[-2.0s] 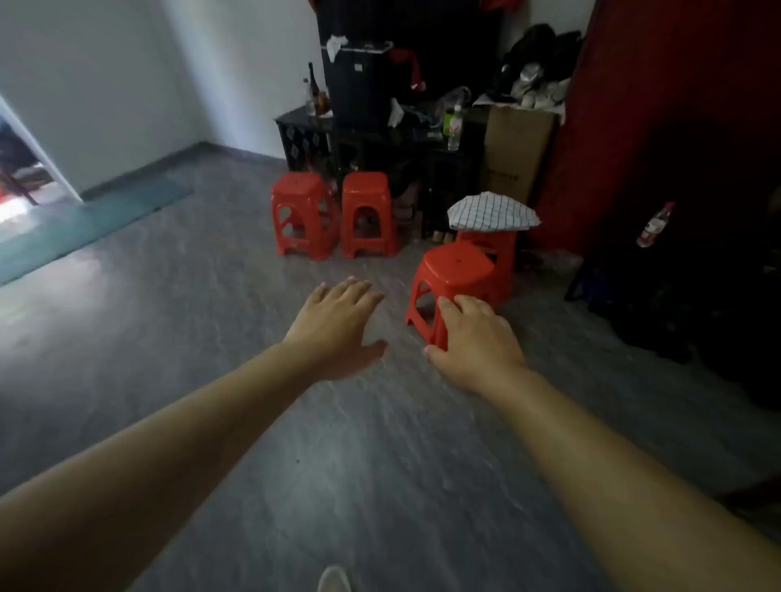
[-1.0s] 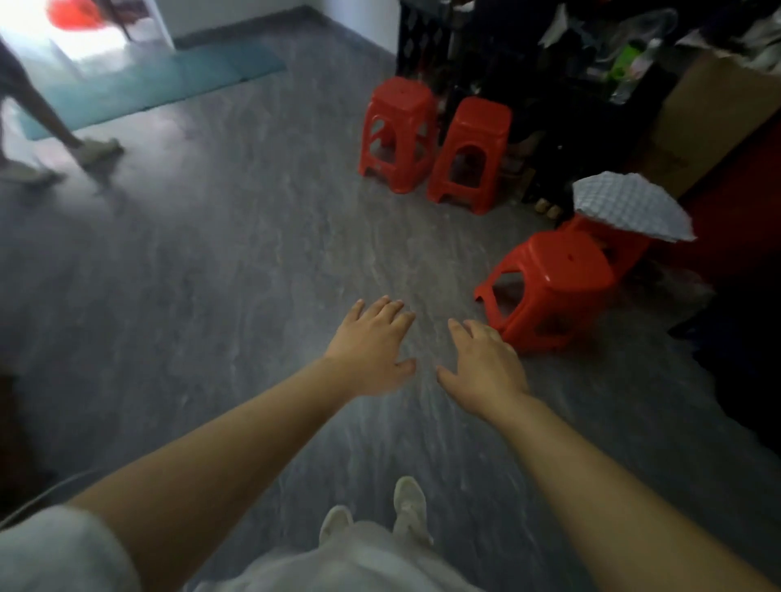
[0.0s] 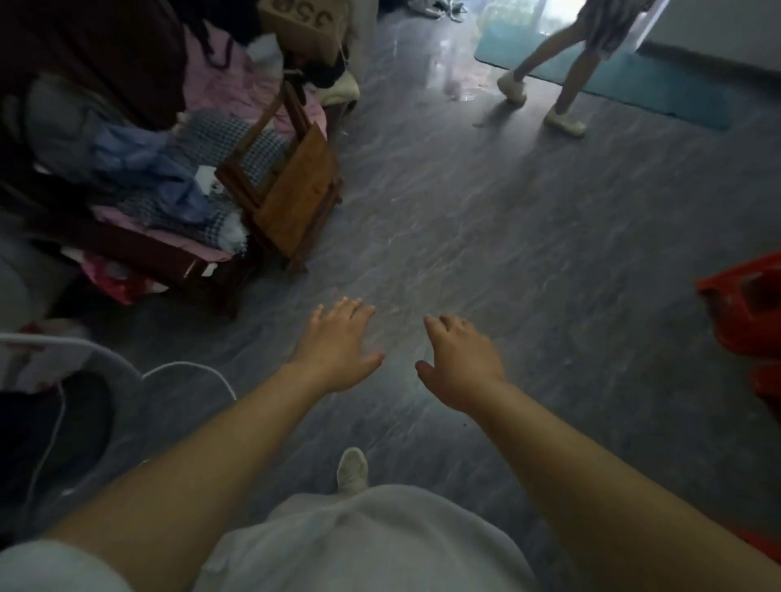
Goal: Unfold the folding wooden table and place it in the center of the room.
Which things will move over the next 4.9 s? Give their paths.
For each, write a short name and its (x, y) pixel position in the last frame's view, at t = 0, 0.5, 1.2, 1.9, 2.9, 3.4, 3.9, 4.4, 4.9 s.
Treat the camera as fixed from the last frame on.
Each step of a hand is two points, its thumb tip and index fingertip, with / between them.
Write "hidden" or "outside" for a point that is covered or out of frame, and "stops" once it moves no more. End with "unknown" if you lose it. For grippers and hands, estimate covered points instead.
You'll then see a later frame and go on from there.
folding wooden table: (288, 186) (288, 186) (288, 186) (288, 186) (296, 177) (303, 187) (308, 189) (316, 192) (320, 197)
left hand: (387, 348)/(371, 300) (323, 275)/(303, 242) (249, 162)/(226, 147) (233, 122)/(218, 113) (252, 132)/(235, 118) (260, 149)/(247, 126) (264, 148)/(253, 119) (282, 149)/(277, 144) (298, 156)/(293, 148)
right hand: (415, 357)/(429, 313) (350, 265)/(357, 232) (280, 156)/(282, 140) (253, 109)/(261, 106) (258, 114)/(265, 118) (258, 114)/(255, 117) (269, 121)/(269, 121) (284, 124)/(282, 122) (302, 129)/(302, 126)

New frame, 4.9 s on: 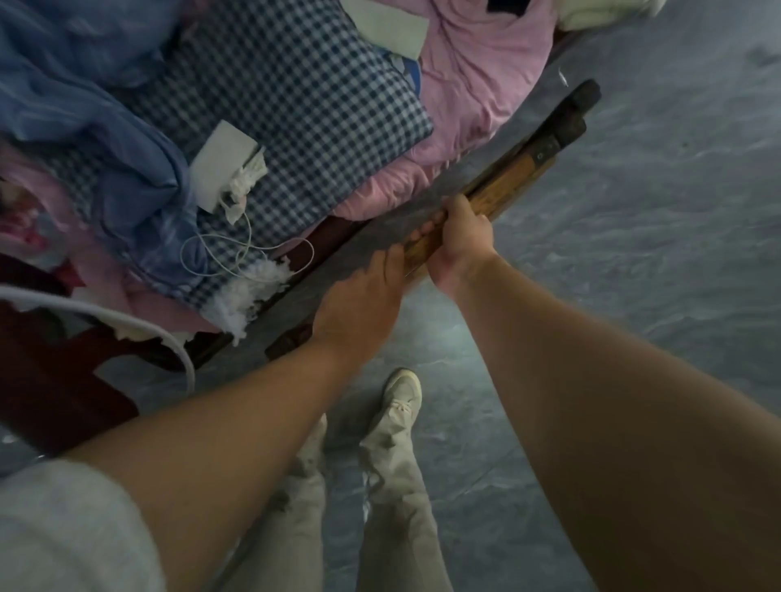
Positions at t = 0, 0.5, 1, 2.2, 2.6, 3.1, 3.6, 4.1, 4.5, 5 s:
folding wooden table: (427, 242) (451, 262) (481, 369) (539, 499) (533, 494) (539, 496) (547, 493) (559, 497) (551, 527) (541, 526)
left hand: (393, 280)/(391, 252) (402, 356)/(408, 328) (429, 535)/(420, 494) outside outside outside outside outside outside outside
right hand: (439, 210)/(442, 213) (459, 282)/(464, 286) (470, 468)/(465, 465) outside outside outside outside outside outside outside

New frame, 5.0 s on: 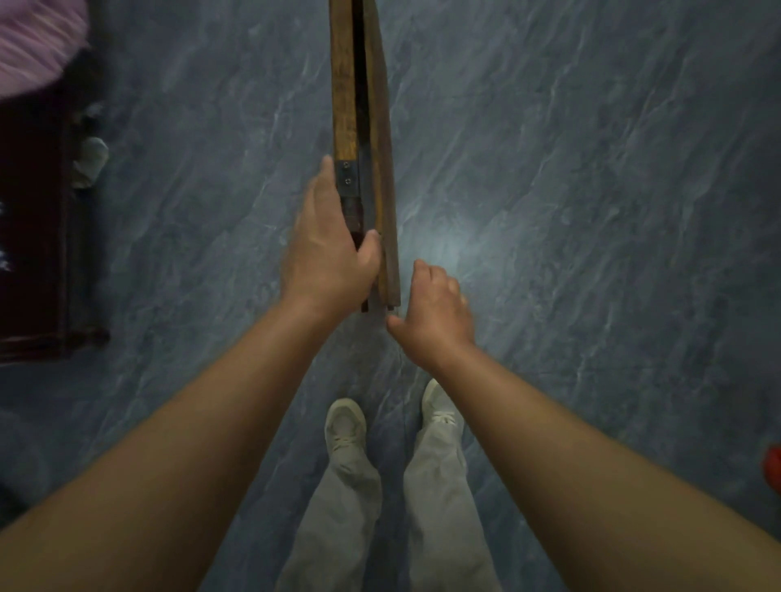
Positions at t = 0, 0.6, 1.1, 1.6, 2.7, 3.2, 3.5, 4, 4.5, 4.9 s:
folding wooden table: (364, 134) (360, 156) (384, 156) (462, 144) (468, 112) (410, 120) (404, 120) (400, 127) (403, 141) (404, 150)
left hand: (376, 229)/(324, 155) (366, 221)/(325, 149) (365, 220)/(325, 140) (428, 236)/(371, 137) (401, 274)/(381, 152) (364, 274)/(337, 155) (358, 277)/(324, 155) (294, 332)/(210, 233) (325, 313)/(303, 265) (312, 303)/(302, 270)
right hand: (388, 313)/(419, 260) (380, 296)/(391, 259) (413, 302)/(427, 242) (482, 298)/(500, 228) (472, 285)/(493, 209) (459, 287)/(445, 199) (456, 291)/(438, 202) (462, 292)/(437, 205) (467, 287)/(437, 206) (465, 285)/(438, 205)

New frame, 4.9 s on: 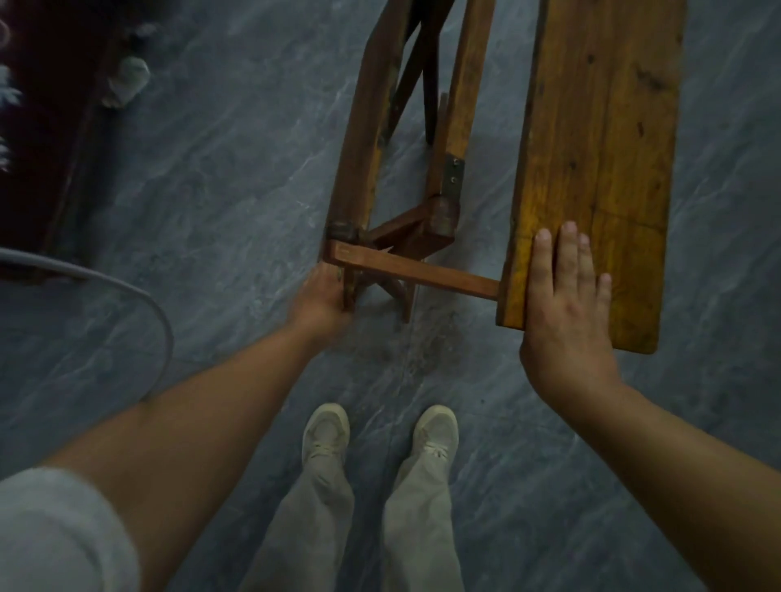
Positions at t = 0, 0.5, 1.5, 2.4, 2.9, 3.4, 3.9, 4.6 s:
folding wooden table: (519, 165) (448, 145) (386, 92) (384, 66) (373, 86) (352, 113) (351, 121) (351, 143)
left hand: (357, 299)/(353, 261) (281, 294)/(277, 209) (240, 280)/(234, 168) (243, 310)/(231, 196) (259, 307)/(258, 208) (245, 313)/(260, 227) (256, 346)/(278, 243) (269, 332)/(307, 263)
right hand: (540, 326)/(549, 233) (536, 325)/(540, 228) (526, 332)/(530, 226) (514, 346)/(522, 245) (461, 351)/(467, 260) (403, 357)/(415, 273) (402, 366)/(395, 269) (394, 347)/(388, 261)

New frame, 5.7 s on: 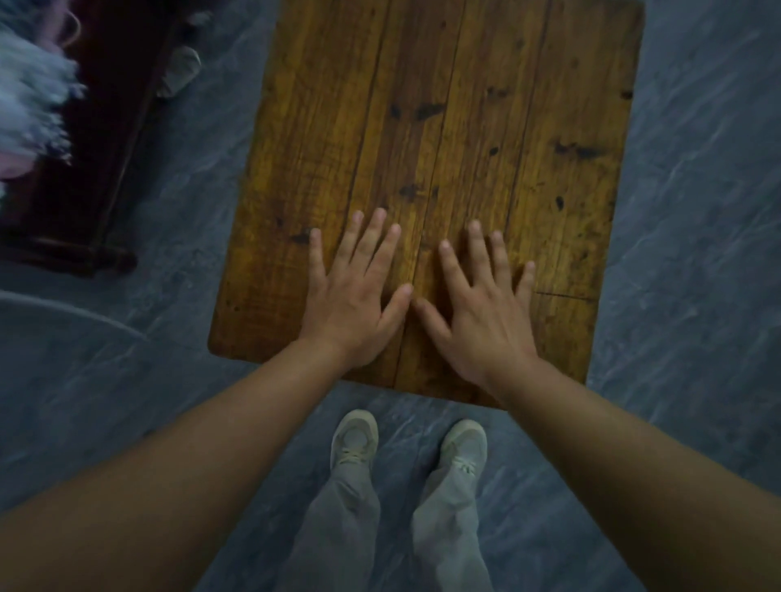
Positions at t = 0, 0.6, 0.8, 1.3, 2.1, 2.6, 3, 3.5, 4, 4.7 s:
folding wooden table: (437, 165) (446, 130) (445, 128) (443, 123) (444, 127) (391, 131) (388, 134) (406, 113) (500, 86) (664, 81)
left hand: (406, 284)/(390, 225) (411, 264)/(394, 209) (411, 263)/(395, 207) (410, 267)/(394, 212) (410, 280)/(395, 217) (241, 236)/(307, 176) (249, 209)/(311, 156) (262, 170)/(325, 126) (332, 148)/(410, 97) (450, 139)/(539, 89)
right hand: (417, 296)/(448, 235) (435, 242)/(462, 190) (434, 243)/(462, 191) (433, 251)/(464, 194) (433, 250)/(461, 199) (269, 259)/(367, 239) (212, 264)/(325, 238) (224, 216)/(335, 203) (303, 174)/(413, 168) (438, 164)/(542, 160)

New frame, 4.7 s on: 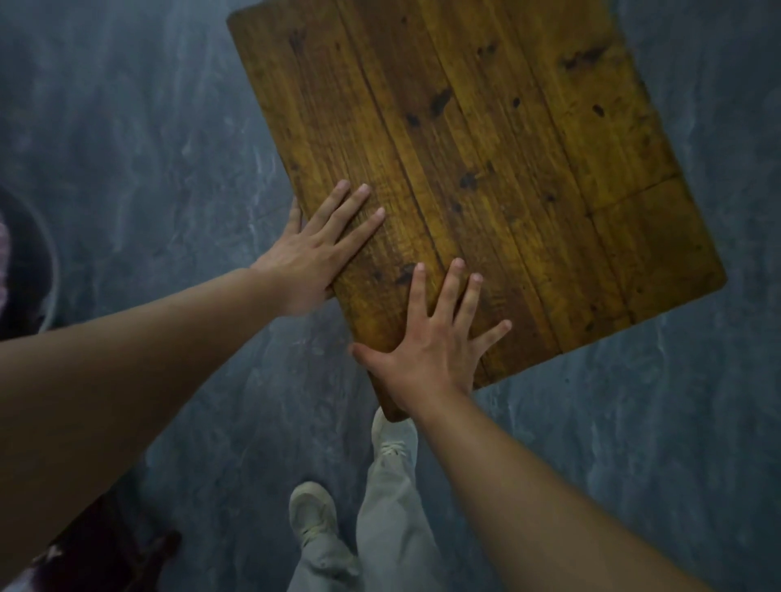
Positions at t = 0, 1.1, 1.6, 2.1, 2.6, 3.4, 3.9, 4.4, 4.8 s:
folding wooden table: (470, 159) (524, 98) (515, 95) (507, 71) (513, 44) (540, 77) (535, 92) stops
left hand: (340, 288)/(373, 206) (387, 179)/(401, 125) (473, 170)/(446, 120) (468, 168)/(440, 119) (464, 174)/(439, 119) (566, 242)/(519, 179) (532, 333)/(536, 228) (515, 341)/(527, 238) (541, 348)/(534, 234)
right hand: (352, 341)/(427, 262) (475, 211)/(516, 174) (514, 170)/(557, 127) (512, 169)/(550, 128) (510, 176)/(550, 129) (551, 227)/(563, 156) (592, 298)/(571, 221) (578, 302)/(564, 233) (583, 320)/(565, 232)

